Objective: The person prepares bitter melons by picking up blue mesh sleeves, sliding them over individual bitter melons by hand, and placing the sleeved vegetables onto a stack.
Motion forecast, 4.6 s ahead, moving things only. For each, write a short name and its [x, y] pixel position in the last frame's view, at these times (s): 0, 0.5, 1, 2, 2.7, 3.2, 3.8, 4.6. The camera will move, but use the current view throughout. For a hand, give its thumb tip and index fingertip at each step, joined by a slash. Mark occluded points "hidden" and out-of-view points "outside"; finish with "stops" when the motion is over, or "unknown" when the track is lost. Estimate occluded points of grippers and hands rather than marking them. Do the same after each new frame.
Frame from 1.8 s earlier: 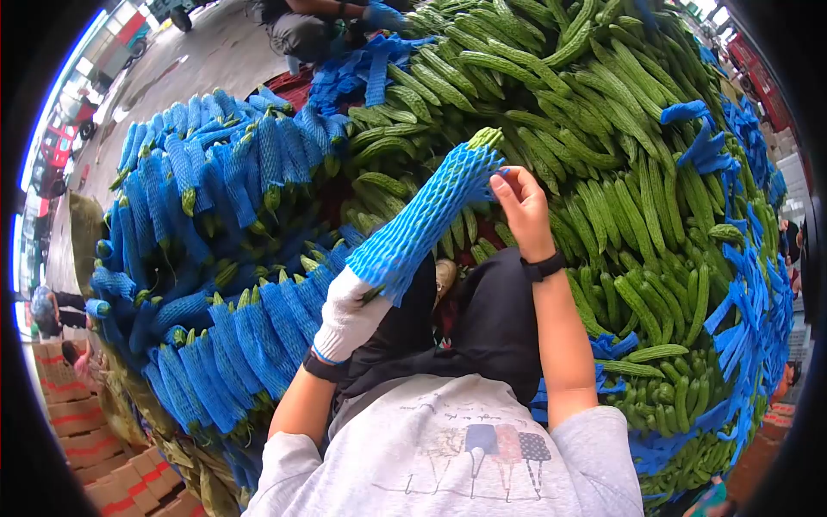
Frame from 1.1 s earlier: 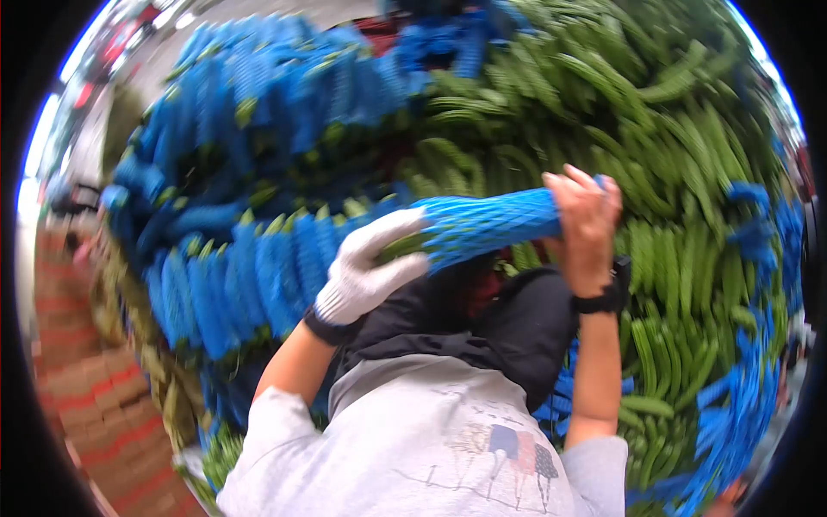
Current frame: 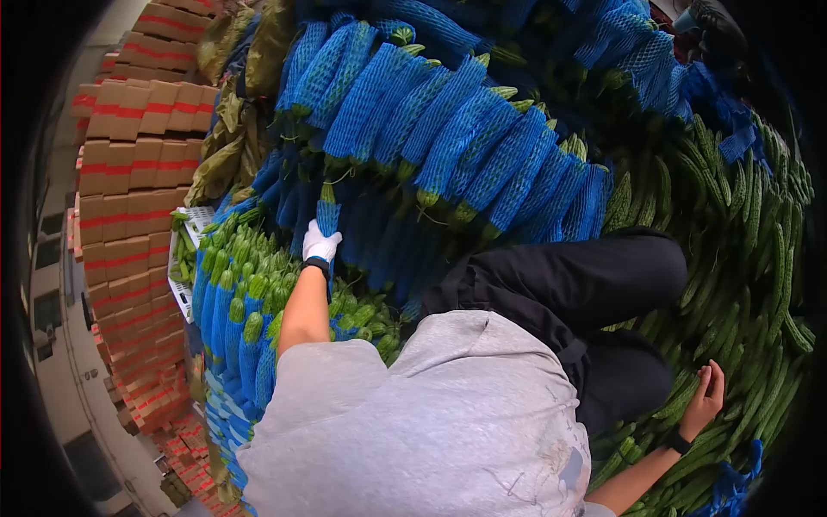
blue mesh sleeve: hidden hidden hidden hidden [587, 382] [591, 390] [647, 404] [681, 376]
left hand: [338, 236]/[315, 222] [373, 230]/[362, 217] [440, 244]/[421, 247] [395, 243]/[398, 238] [409, 224]/[409, 220] [424, 220]/[426, 214] [725, 308]/[721, 305] [668, 370]/[676, 361]
right hand: [710, 371]/[712, 361] [661, 368]/[661, 361] [592, 350]/[594, 352] [583, 391]/[588, 391] [567, 378]/[591, 377] [591, 389]/[599, 381] [642, 416]/[652, 414] [659, 389]/[663, 386]

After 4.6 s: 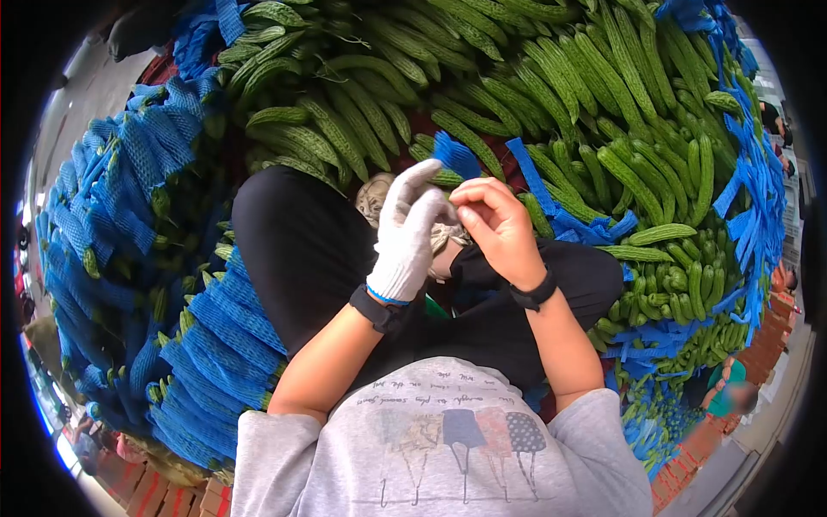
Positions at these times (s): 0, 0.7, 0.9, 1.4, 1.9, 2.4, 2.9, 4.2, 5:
green bitter melon: [446, 178] [446, 178] [446, 178] [446, 178] [446, 178] [446, 178] [446, 178] [485, 172] [434, 179]
blue mesh sleeve: [455, 155] [410, 126] [409, 112] [426, 185] [463, 201] [475, 187] [391, 167] [418, 250] [436, 196]
left hand: [431, 194]/[428, 165] [416, 181]/[413, 171] [403, 172]/[387, 158] [415, 185]/[420, 161] [432, 201]/[418, 170] [462, 234]/[465, 220] [420, 167]/[426, 148] [470, 240]/[481, 214] [402, 288]/[410, 253]
right hand: [468, 205]/[463, 197] [430, 165]/[431, 158] [422, 137]/[416, 128] [435, 183]/[432, 162] [470, 181]/[477, 183] [460, 190]/[470, 179] [389, 250]/[397, 240] [520, 173]/[498, 146] [496, 110]/[507, 107]

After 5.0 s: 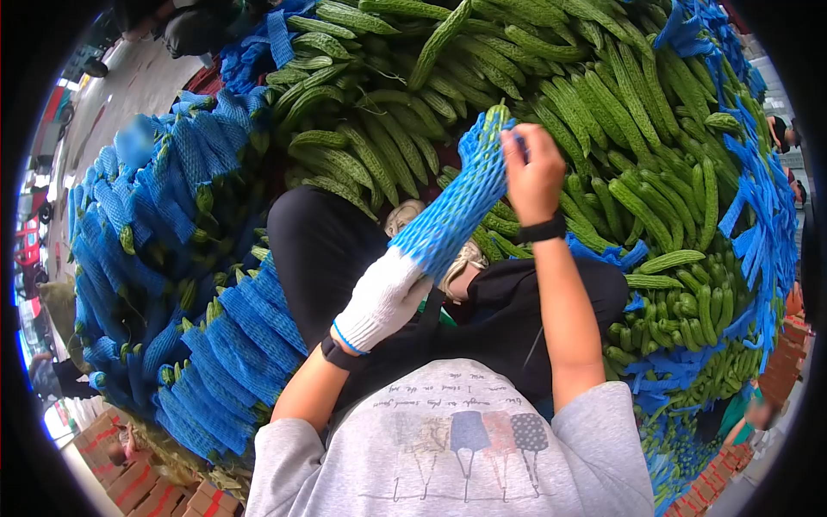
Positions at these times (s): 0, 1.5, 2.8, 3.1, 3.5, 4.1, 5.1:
green bitter melon: [457, 200] [351, 259] [301, 462] [298, 448] hidden hidden hidden
blue mesh sleeve: [457, 200] [364, 249] [297, 460] [296, 447] hidden hidden hidden
blue mesh sleeve: [542, 201] [542, 201] [542, 201] [542, 201] [542, 201] [542, 201] [486, 189]
left hand: [425, 279]/[434, 248] [225, 310]/[302, 270] [315, 464]/[300, 470] [305, 443]/[304, 448] [313, 453]/[311, 447] [318, 401]/[324, 411] [487, 214]/[475, 182]
right hand: [506, 134]/[515, 133] [451, 206]/[432, 160] [464, 173]/[457, 168] [475, 196]/[470, 191] [521, 188]/[518, 186] [520, 221]/[526, 220] [504, 194]/[502, 198]

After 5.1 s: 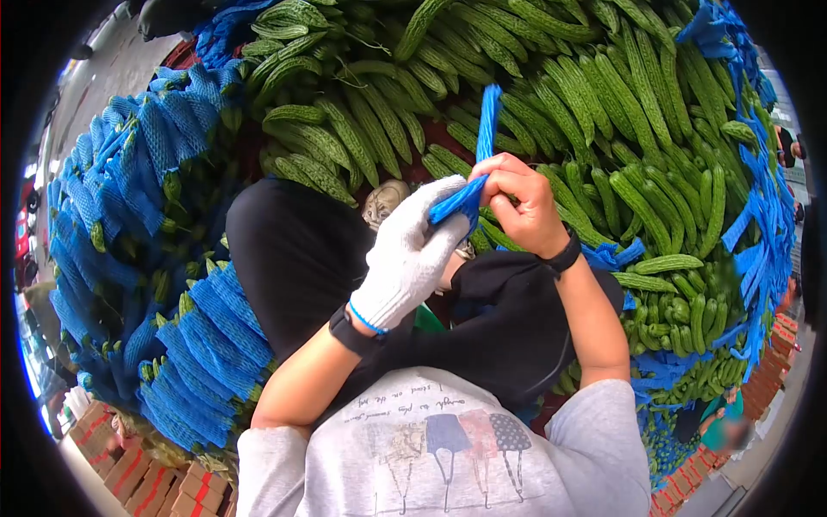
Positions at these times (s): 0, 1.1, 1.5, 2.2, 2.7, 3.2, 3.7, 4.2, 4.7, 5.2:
green bitter melon: [469, 227] [469, 227] [469, 227] [469, 227] [469, 227] [467, 232] [505, 201] [560, 171] [460, 149] [444, 196]
blue mesh sleeve: [476, 174] [461, 213] [499, 166] [443, 190] [384, 182] [373, 209] [396, 205] [449, 236] [375, 260] [443, 193]
left hand: [472, 226]/[459, 183] [515, 338]/[527, 339] [464, 259]/[469, 235] [451, 225]/[458, 204] [418, 171]/[432, 141] [413, 175]/[423, 146] [419, 177]/[427, 149] [485, 250]/[507, 216] [408, 286]/[420, 237] [387, 314]/[385, 266]
right hand: [494, 196]/[492, 201] [503, 229]/[510, 225] [460, 247]/[469, 219] [447, 233]/[449, 221] [443, 241]/[438, 226] [484, 244]/[484, 231] [515, 173]/[529, 165] [613, 115]/[592, 122] [387, 263]/[390, 259] [503, 122]/[520, 114]

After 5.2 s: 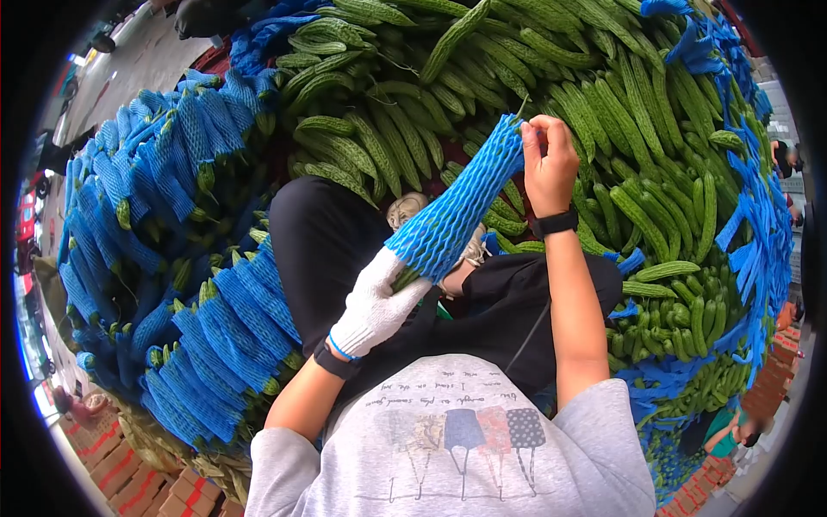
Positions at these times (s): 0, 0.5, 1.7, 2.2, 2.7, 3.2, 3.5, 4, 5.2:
green bitter melon: [463, 204] [276, 191] [311, 420] [307, 420] [304, 419] hidden hidden hidden hidden
blue mesh sleeve: [460, 204] [336, 172] [315, 421] [309, 419] [302, 417] hidden hidden hidden hidden
blue mesh sleeve: hidden hidden hidden hidden hidden hidden [486, 245] [494, 242] [414, 206]
left hand: [427, 282]/[427, 240] [183, 331]/[173, 268] [302, 439]/[290, 449] [312, 369]/[295, 387] [308, 408]/[294, 421] [300, 421]/[280, 414] [306, 422]/[293, 421] [305, 403]/[303, 419] [453, 212]/[458, 173]
right hand: [522, 128]/[534, 122] [327, 261]/[291, 208] [535, 178]/[532, 178] [536, 189]/[534, 189] [516, 177]/[515, 168] [497, 193]/[498, 190] [518, 216]/[519, 215] [496, 235]/[500, 230] [476, 213]/[463, 196]

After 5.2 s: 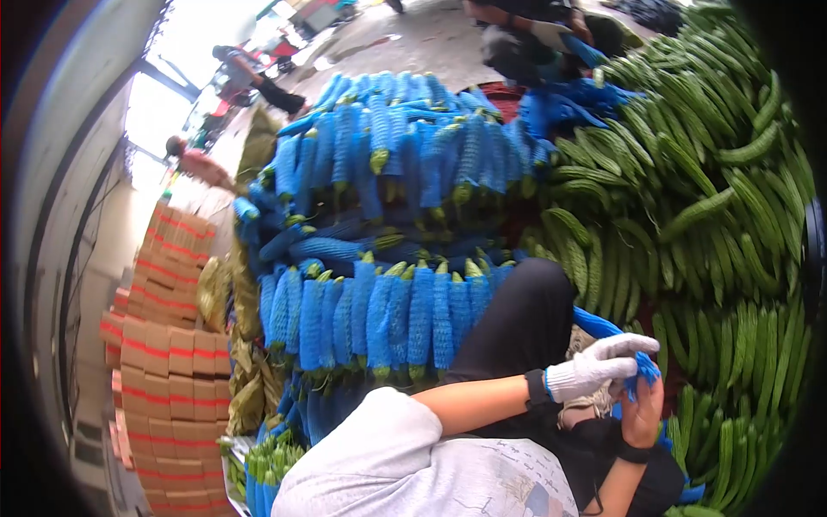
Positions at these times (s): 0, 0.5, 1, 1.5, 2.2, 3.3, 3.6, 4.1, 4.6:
green bitter melon: [629, 368] [629, 368] [629, 368] [629, 368] [627, 375] [714, 366] [683, 307] [676, 355] [669, 334]
blue mesh sleeve: [620, 346] [646, 369] [654, 368] [616, 324] [605, 332] [609, 403] [598, 386] [644, 397] [618, 404]
left hand: [636, 366]/[654, 342] [634, 425]/[653, 417] [608, 401]/[613, 394] [626, 364]/[635, 345] [623, 347]/[618, 339] [636, 399]/[654, 384] [620, 391]/[638, 374] [582, 424]/[603, 413] [551, 425]/[572, 407]
right hand: [643, 376]/[643, 359] [655, 370]/[658, 374] [626, 376]/[628, 372] [588, 392]/[593, 380] [626, 355]/[634, 348] [754, 337]/[733, 323] [647, 398]/[656, 391] [723, 348]/[721, 356] [643, 393]/[669, 391]

